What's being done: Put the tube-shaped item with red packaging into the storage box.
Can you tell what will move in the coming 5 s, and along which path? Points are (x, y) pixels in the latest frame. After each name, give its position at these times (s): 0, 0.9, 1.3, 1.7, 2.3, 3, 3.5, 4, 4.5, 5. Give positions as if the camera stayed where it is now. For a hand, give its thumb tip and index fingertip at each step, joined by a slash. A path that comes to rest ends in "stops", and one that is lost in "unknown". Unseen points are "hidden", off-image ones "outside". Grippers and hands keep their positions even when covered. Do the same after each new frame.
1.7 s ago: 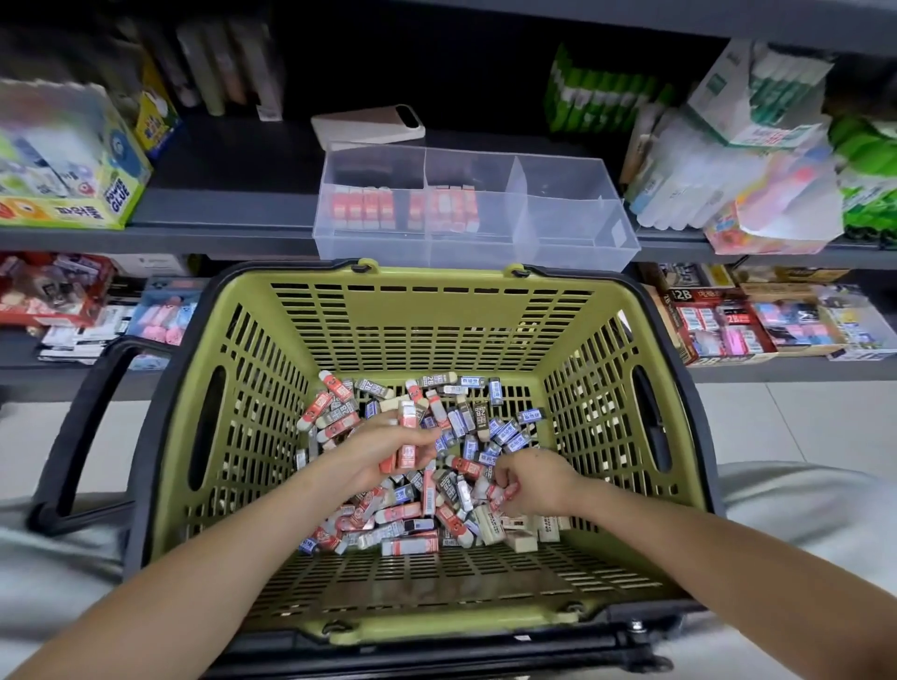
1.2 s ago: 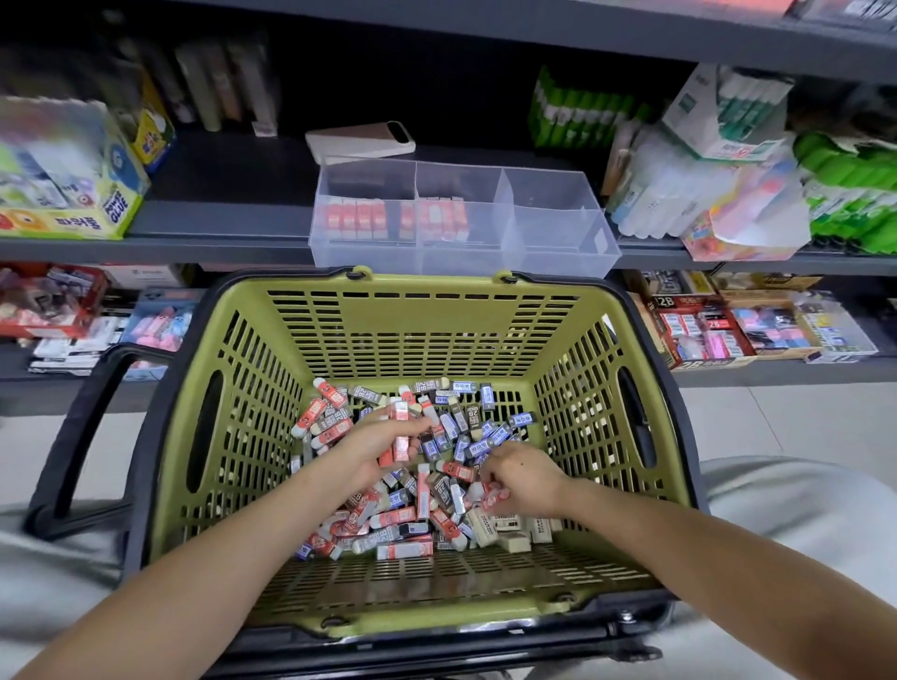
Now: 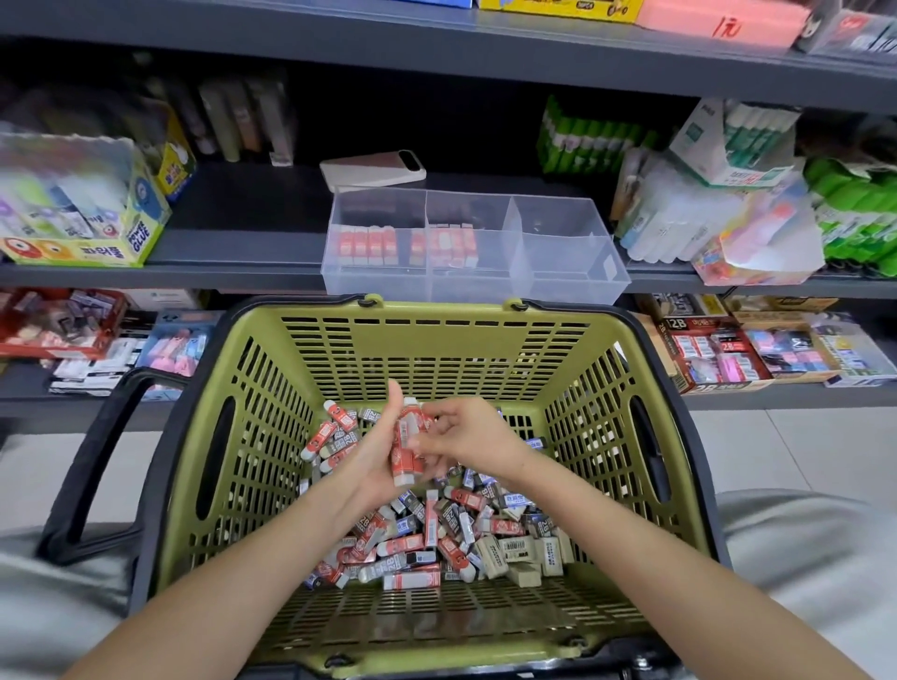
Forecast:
bunch of red-and-white stick erasers: (408, 443) (394, 469) (364, 461) (342, 445) (368, 384) (323, 223) (366, 213) (379, 208) (410, 212) (379, 211)
red-and-white stick eraser: hidden hidden hidden hidden (414, 428) (491, 199) (490, 247) (480, 213) hidden hidden
red-and-white stick eraser: hidden hidden hidden hidden hidden (361, 231) (399, 223) (412, 211) (450, 202) (488, 207)
left hand: (401, 380)/(447, 428) (443, 430)/(428, 440) (407, 440)/(362, 417) (387, 426)/(357, 417) (408, 391)/(390, 363) (363, 214)/(340, 191) (403, 205)/(382, 185) (416, 191)/(401, 187) (445, 186)/(432, 182) (417, 187)/(395, 182)
right hand: (406, 442)/(407, 416) (402, 471)/(405, 471) (410, 499)/(441, 507) (397, 474)/(395, 463) (387, 405)/(397, 425) (504, 189)/(502, 179) (483, 213)/(486, 216) (459, 180)/(453, 184) (448, 221)/(459, 199) (484, 208)/(495, 185)

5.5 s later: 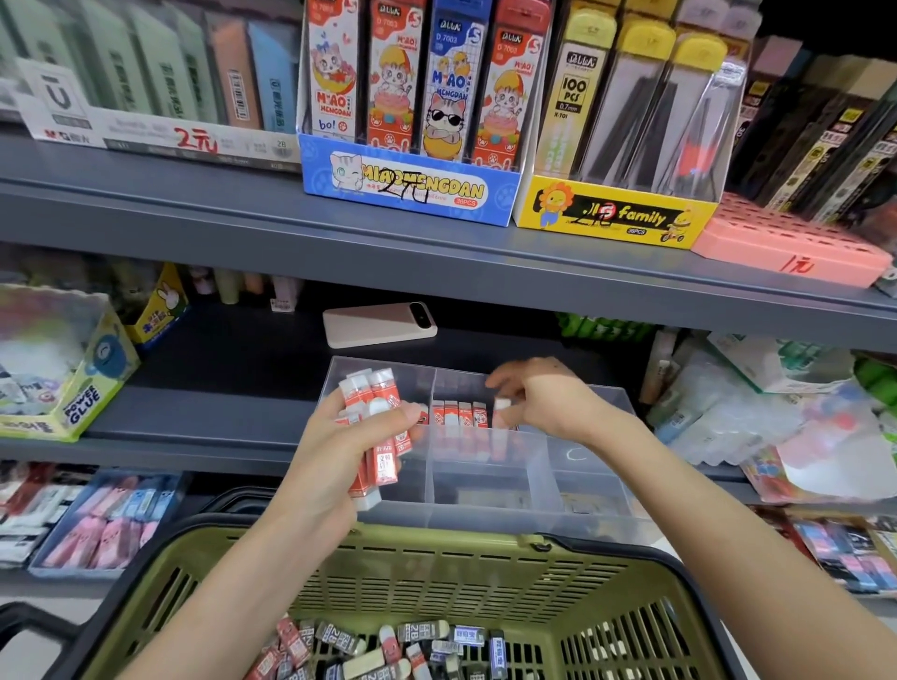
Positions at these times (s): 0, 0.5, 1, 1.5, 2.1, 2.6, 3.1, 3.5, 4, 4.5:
bunch of red-and-white stick erasers: (373, 428) (374, 428) (377, 429) (375, 429) (396, 448) (303, 429) (262, 433) (270, 435) (275, 435) (280, 441)
red-and-white stick eraser: hidden hidden hidden hidden hidden (428, 375) (410, 399) (402, 408) (404, 419) (404, 419)
left hand: (422, 417)/(399, 380) (423, 419)/(401, 383) (423, 419)/(401, 383) (425, 417)/(402, 383) (408, 371)/(440, 398) (303, 369)/(326, 389) (265, 374)/(291, 385) (273, 379)/(298, 388) (280, 377)/(309, 390) (302, 382)/(325, 395)
right hand: (491, 417)/(485, 383) (486, 404)/(476, 395) (480, 413)/(472, 398) (489, 415)/(478, 415) (396, 443)/(409, 391) (433, 370)/(442, 349) (400, 380)/(400, 372) (399, 388)/(400, 379) (400, 377)/(405, 387) (370, 363)/(368, 352)

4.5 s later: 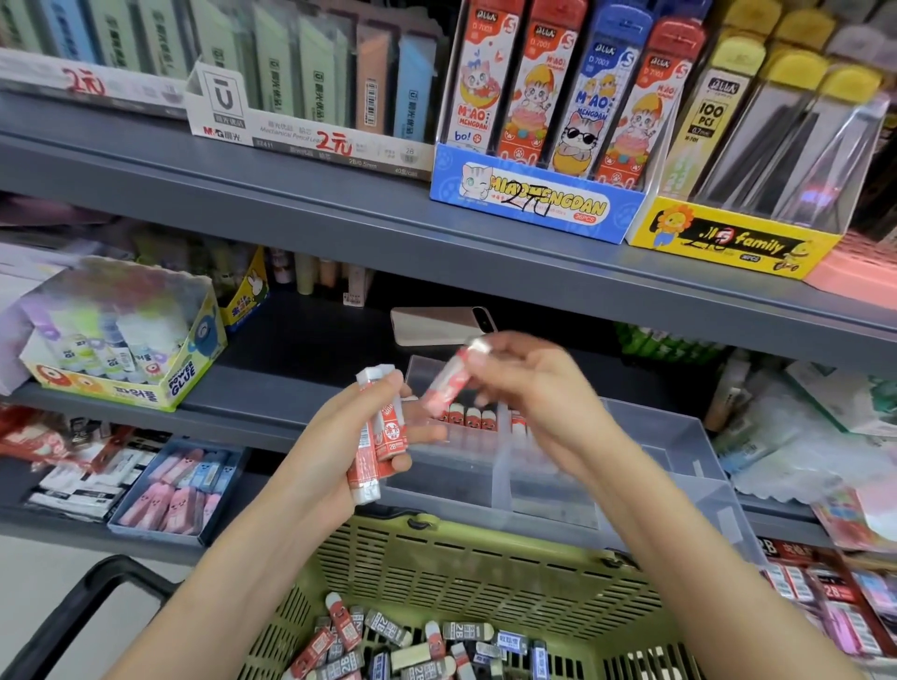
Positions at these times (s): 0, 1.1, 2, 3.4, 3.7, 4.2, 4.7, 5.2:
bunch of red-and-white stick erasers: (377, 432) (455, 447) (409, 436) (337, 423) (338, 452) hidden hidden hidden
red-and-white stick eraser: hidden (482, 423) (514, 416) hidden hidden hidden hidden hidden
red-and-white stick eraser: hidden hidden hidden (352, 394) (363, 397) (564, 407) (571, 404) (572, 413)
left hand: (405, 378)/(416, 392) (493, 382)/(521, 406) (424, 368)/(450, 374) (343, 361)/(363, 363) (358, 360)/(358, 361) (497, 386)/(507, 392) (537, 408)/(547, 407) (562, 439)/(550, 446)
right hand: (462, 365)/(461, 355) (484, 394)/(464, 393) (516, 385)/(520, 394) (419, 419)/(429, 416) (367, 395)/(377, 418) (555, 422)/(564, 400) (560, 412)/(581, 393) (568, 408)/(583, 398)

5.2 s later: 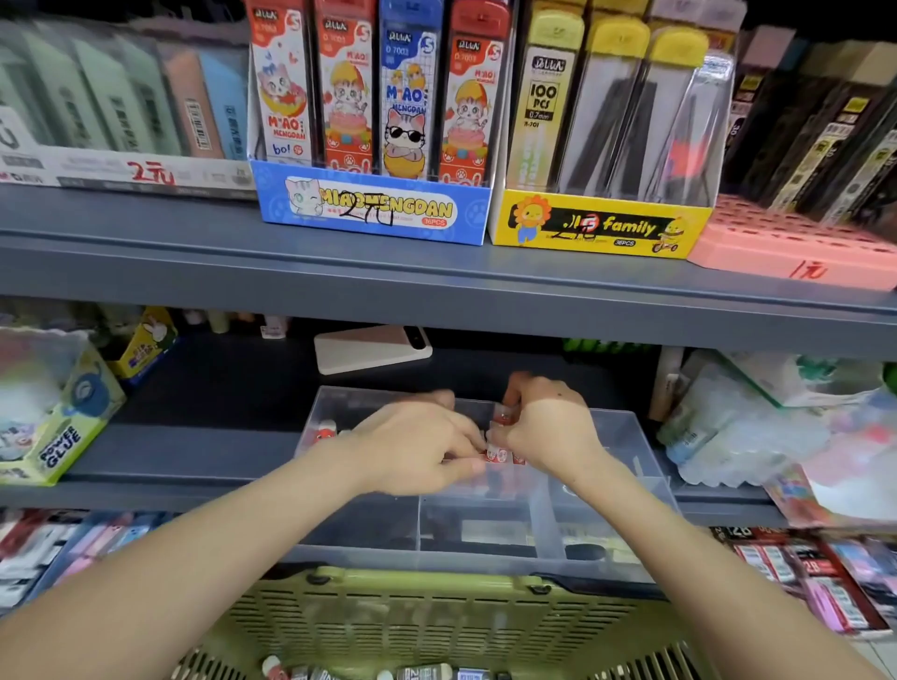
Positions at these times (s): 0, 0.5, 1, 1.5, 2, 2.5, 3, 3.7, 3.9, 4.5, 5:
red-and-white stick eraser: hidden hidden hidden hidden (425, 427) (504, 420) (468, 434) (464, 438) hidden hidden hidden
left hand: (484, 456)/(478, 464) (485, 453)/(451, 463) (491, 477)/(451, 464) (492, 447)/(456, 456) (417, 334)/(469, 351) (370, 446)/(373, 433) (344, 482)/(347, 462) (343, 481)/(347, 456) (342, 480)/(347, 456) (239, 593)/(254, 583) outside
right hand: (496, 420)/(509, 406) (485, 440)/(493, 415) (492, 425)/(504, 410) (485, 435)/(476, 420) (424, 438)/(424, 450) (489, 412)/(508, 414) (465, 420)/(482, 418) (452, 435)/(489, 438) (459, 439)/(491, 441) outside outside

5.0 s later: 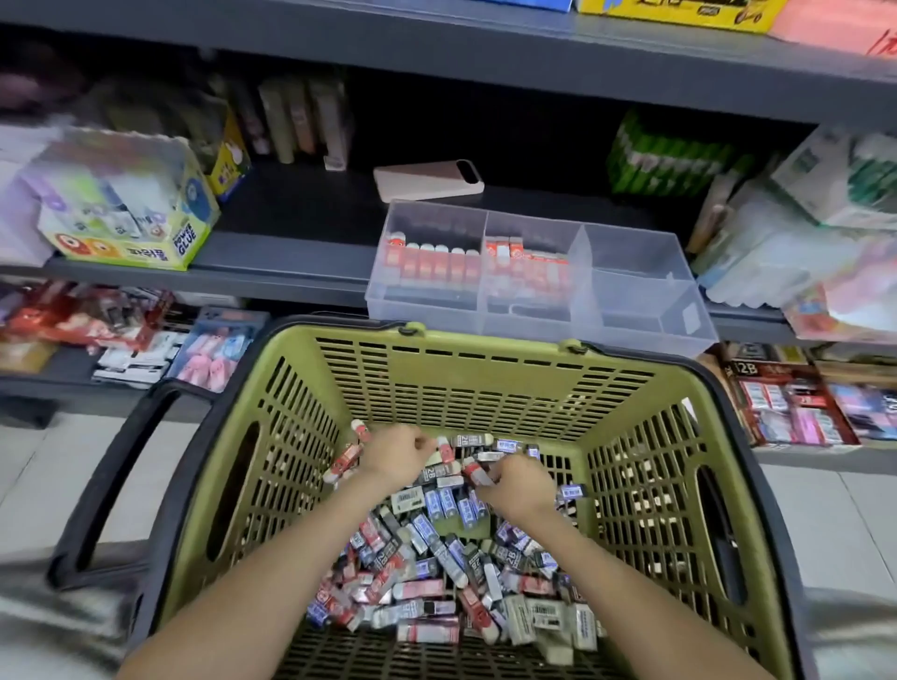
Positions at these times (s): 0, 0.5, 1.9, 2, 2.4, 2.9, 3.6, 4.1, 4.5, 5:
bunch of red-and-white stick erasers: hidden hidden (244, 388) (244, 389) (232, 387) (274, 387) (275, 412) (280, 411) (301, 430) (358, 444)
red-and-white stick eraser: (478, 474) (522, 457) hidden hidden hidden hidden hidden hidden hidden hidden
red-and-white stick eraser: hidden (367, 486) (373, 486) (377, 469) hidden hidden hidden hidden hidden hidden
red-and-white stick eraser: (362, 432) (362, 432) (362, 432) (362, 432) (356, 434) (358, 394) hidden hidden hidden hidden
left hand: (438, 437)/(431, 442) (455, 449)/(438, 458) (288, 360)/(281, 362) (285, 362)/(287, 360) (246, 353)/(274, 352) (327, 379)/(327, 379) (324, 400)/(315, 382) (331, 394)/(321, 382) (346, 421)/(339, 403) (408, 441)/(392, 410)
right hand: (480, 483)/(501, 496) (514, 473)/(527, 480) (373, 493)/(383, 476) (367, 472)/(383, 477) (342, 440)/(362, 440) (346, 401)/(346, 432) (342, 480)/(336, 460) (354, 549)/(384, 543) (368, 527)/(383, 542) (356, 471)/(369, 478)

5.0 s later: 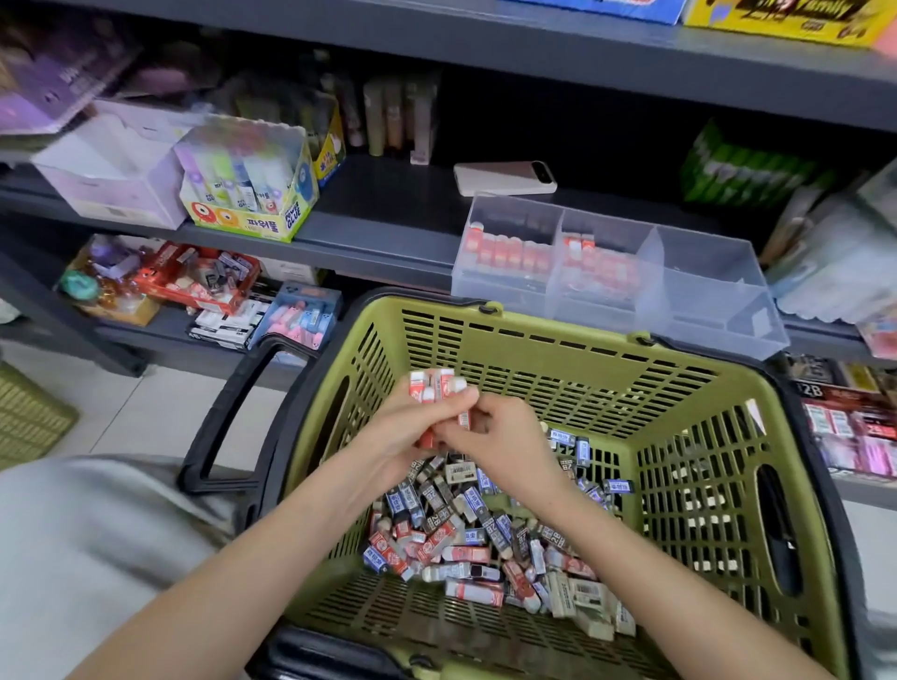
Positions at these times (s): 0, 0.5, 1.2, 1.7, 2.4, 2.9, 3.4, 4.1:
bunch of red-and-white stick erasers: (436, 402) (426, 397) (427, 376) (489, 248) (532, 226) (458, 214) (420, 233) (404, 235)
red-and-white stick eraser: hidden hidden (508, 436) (632, 222) hidden hidden hidden hidden
red-and-white stick eraser: hidden hidden hidden hidden hidden (582, 206) (490, 234) (488, 241)
left hand: (486, 401)/(464, 379) (464, 382)/(449, 379) (455, 360)/(453, 359) (529, 228)/(508, 227) (563, 206)/(554, 200) (492, 190)/(473, 186) (448, 212)/(431, 204) (448, 221)/(415, 208)
right hand: (433, 426)/(443, 433) (446, 538)/(438, 510) (503, 436)/(502, 431) (629, 209)/(650, 203) (583, 198)/(587, 242) (584, 213)/(590, 237) (500, 220)/(517, 220) (500, 247)/(497, 245)

